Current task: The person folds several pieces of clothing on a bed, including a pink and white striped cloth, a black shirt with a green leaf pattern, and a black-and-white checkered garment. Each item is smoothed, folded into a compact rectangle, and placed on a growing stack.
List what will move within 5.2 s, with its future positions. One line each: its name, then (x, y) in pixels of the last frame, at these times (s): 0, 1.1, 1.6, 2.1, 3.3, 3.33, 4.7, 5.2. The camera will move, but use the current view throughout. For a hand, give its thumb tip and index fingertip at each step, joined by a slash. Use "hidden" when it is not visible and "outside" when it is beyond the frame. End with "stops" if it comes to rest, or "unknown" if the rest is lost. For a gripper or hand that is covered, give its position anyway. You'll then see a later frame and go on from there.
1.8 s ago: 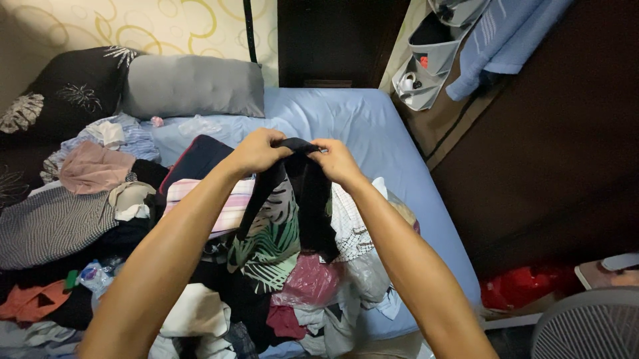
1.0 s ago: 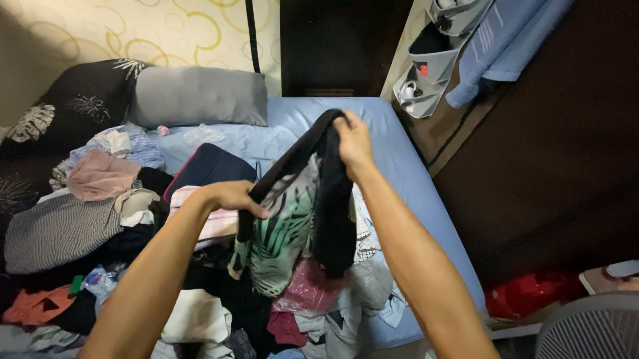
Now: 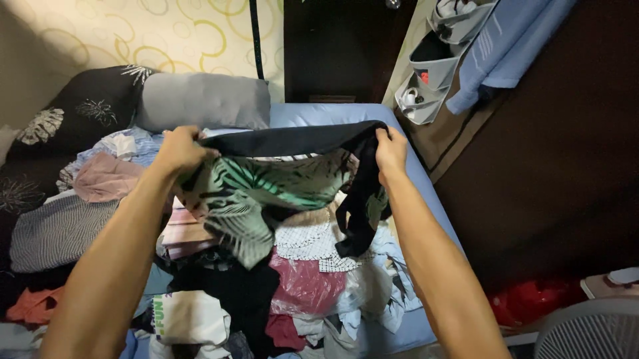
black shirt with green leaf pattern: (280, 179) (281, 190) (280, 221) (332, 187) (312, 196) (313, 195) (317, 182) (305, 168)
left hand: (217, 155)/(204, 145) (284, 98)/(293, 98) (323, 148)/(319, 147) (277, 166)/(285, 190) (275, 128)/(260, 124) (274, 124)/(262, 121) (251, 113)/(249, 105) (243, 122)/(244, 96)
right hand: (379, 129)/(374, 133) (311, 176)/(304, 154) (315, 144)/(303, 156) (377, 120)/(358, 116) (392, 136)/(392, 129) (394, 133)/(393, 126) (397, 114)/(386, 106) (402, 110)/(395, 98)

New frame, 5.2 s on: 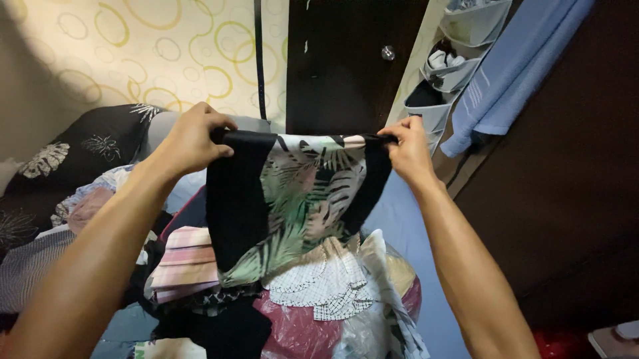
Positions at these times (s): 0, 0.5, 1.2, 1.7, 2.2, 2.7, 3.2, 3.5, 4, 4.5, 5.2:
black shirt with green leaf pattern: (292, 199) (297, 194) (304, 213) (263, 202) (286, 231) (287, 210) (288, 238) (312, 218) (305, 247) (298, 215) (310, 214)
left hand: (230, 153)/(232, 128) (241, 150)/(244, 132) (313, 149)/(312, 127) (274, 131)/(271, 130) (256, 144)/(266, 157) (256, 155)/(265, 166) (273, 164)/(279, 175) (286, 187)/(281, 167) (286, 188)/(298, 182) (298, 170)/(308, 174) (283, 167)/(269, 171)
right hand: (389, 144)/(382, 133) (397, 133)/(393, 126) (329, 135)/(320, 120) (313, 171)/(303, 142) (315, 149)/(297, 161) (314, 173)/(303, 160) (307, 211)/(303, 186) (325, 203)/(325, 199) (337, 179)/(327, 181) (307, 181)/(299, 167) (323, 158)/(310, 168)

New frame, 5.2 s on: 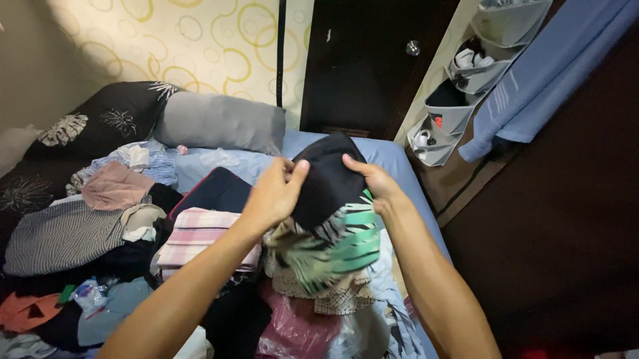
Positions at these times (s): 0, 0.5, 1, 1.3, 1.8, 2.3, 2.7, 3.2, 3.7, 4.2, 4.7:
black shirt with green leaf pattern: (327, 214) (321, 198) (312, 199) (313, 213) (297, 217) (306, 233) (310, 236) (302, 242) (283, 235) (229, 222) (235, 239)
left hand: (304, 165)/(288, 167) (309, 166)/(328, 173) (303, 165)/(320, 172) (298, 168)/(313, 178) (295, 188)/(286, 164) (322, 179)/(308, 154) (295, 163)/(300, 174) (302, 195)/(302, 195) (276, 191)/(279, 186) (205, 187)/(209, 189) (185, 211)/(202, 211)
right hand: (345, 158)/(330, 167) (336, 160)/(316, 170) (362, 161)/(334, 162) (345, 197)/(314, 202) (323, 164)/(316, 164) (338, 186)/(317, 181) (316, 201)/(298, 204) (313, 190)/(298, 196) (299, 184)/(275, 191) (269, 230)/(259, 216) (271, 224)/(273, 225)

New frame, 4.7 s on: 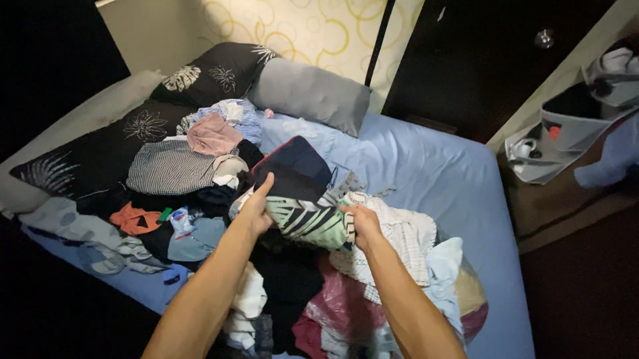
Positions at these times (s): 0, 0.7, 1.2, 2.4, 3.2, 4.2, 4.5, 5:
black shirt with green leaf pattern: (302, 211) (306, 203) (298, 210) (314, 217) (314, 217) hidden hidden hidden
black-and-white checkered shorts: (172, 169) (172, 169) (172, 169) (175, 172) (174, 144) (93, 101) (107, 133) (173, 156)
left hand: (271, 175)/(284, 178) (267, 171)/(283, 184) (269, 190)/(256, 175) (184, 184)/(184, 194) (204, 140)/(198, 150) (118, 49)/(108, 70) (87, 47)/(92, 76) (198, 194)/(154, 98)
right hand: (342, 207)/(344, 210) (341, 185)/(344, 185) (282, 204)/(293, 181) (247, 170)/(259, 149) (217, 176)/(227, 133) (184, 134)/(159, 81) (163, 126)/(133, 82) (225, 77)/(201, 69)

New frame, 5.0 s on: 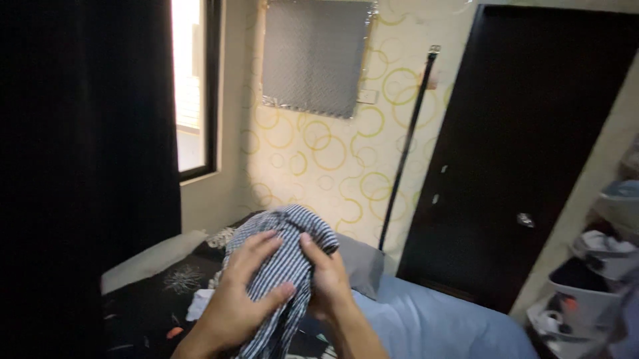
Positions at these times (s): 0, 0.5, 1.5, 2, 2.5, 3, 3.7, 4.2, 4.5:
black-and-white checkered shorts: (280, 269) (396, 317) outside outside outside outside outside outside outside
left hand: (288, 288)/(277, 244) (374, 346)/(383, 266) (460, 323)/(477, 318) (536, 342)/(554, 333) outside/(485, 338) (477, 328)/(503, 308) (514, 355)/(537, 337) (503, 346)/(516, 334) (515, 331)/(523, 335)
right hand: (304, 236)/(292, 231) (413, 246)/(398, 242) (525, 358)/outside outside/(523, 337) (546, 334)/(537, 335) (604, 327)/(584, 319) (612, 343)/(601, 322) (629, 343)/(614, 320) (605, 340)/(596, 322)

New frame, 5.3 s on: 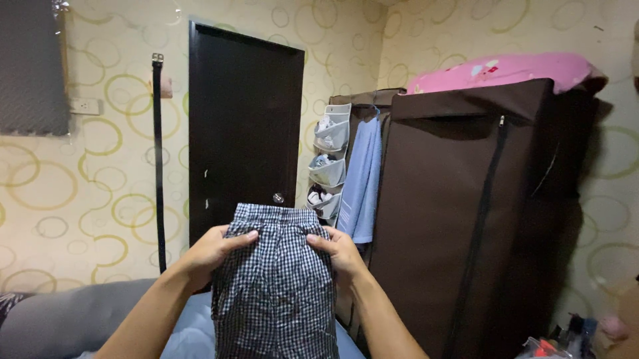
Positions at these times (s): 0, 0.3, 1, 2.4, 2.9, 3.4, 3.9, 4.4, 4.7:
black-and-white checkered shorts: (275, 284) (276, 277) (264, 276) (265, 315) (274, 321) (272, 321) (279, 308) (284, 290) (281, 277)
left hand: (255, 235)/(263, 240) (255, 224)/(263, 230) (243, 231)/(248, 239) (248, 277)/(255, 276) (248, 278)/(229, 276) (239, 271)/(231, 267) (259, 266)/(268, 258) (279, 237)/(281, 227) (232, 224)/(227, 212)
right hand: (309, 238)/(304, 233) (310, 225)/(306, 219) (302, 233)/(300, 226) (302, 287)/(299, 281) (308, 285)/(308, 270) (308, 281)/(300, 277) (291, 271)/(291, 262) (291, 244)/(287, 233) (342, 225)/(336, 221)

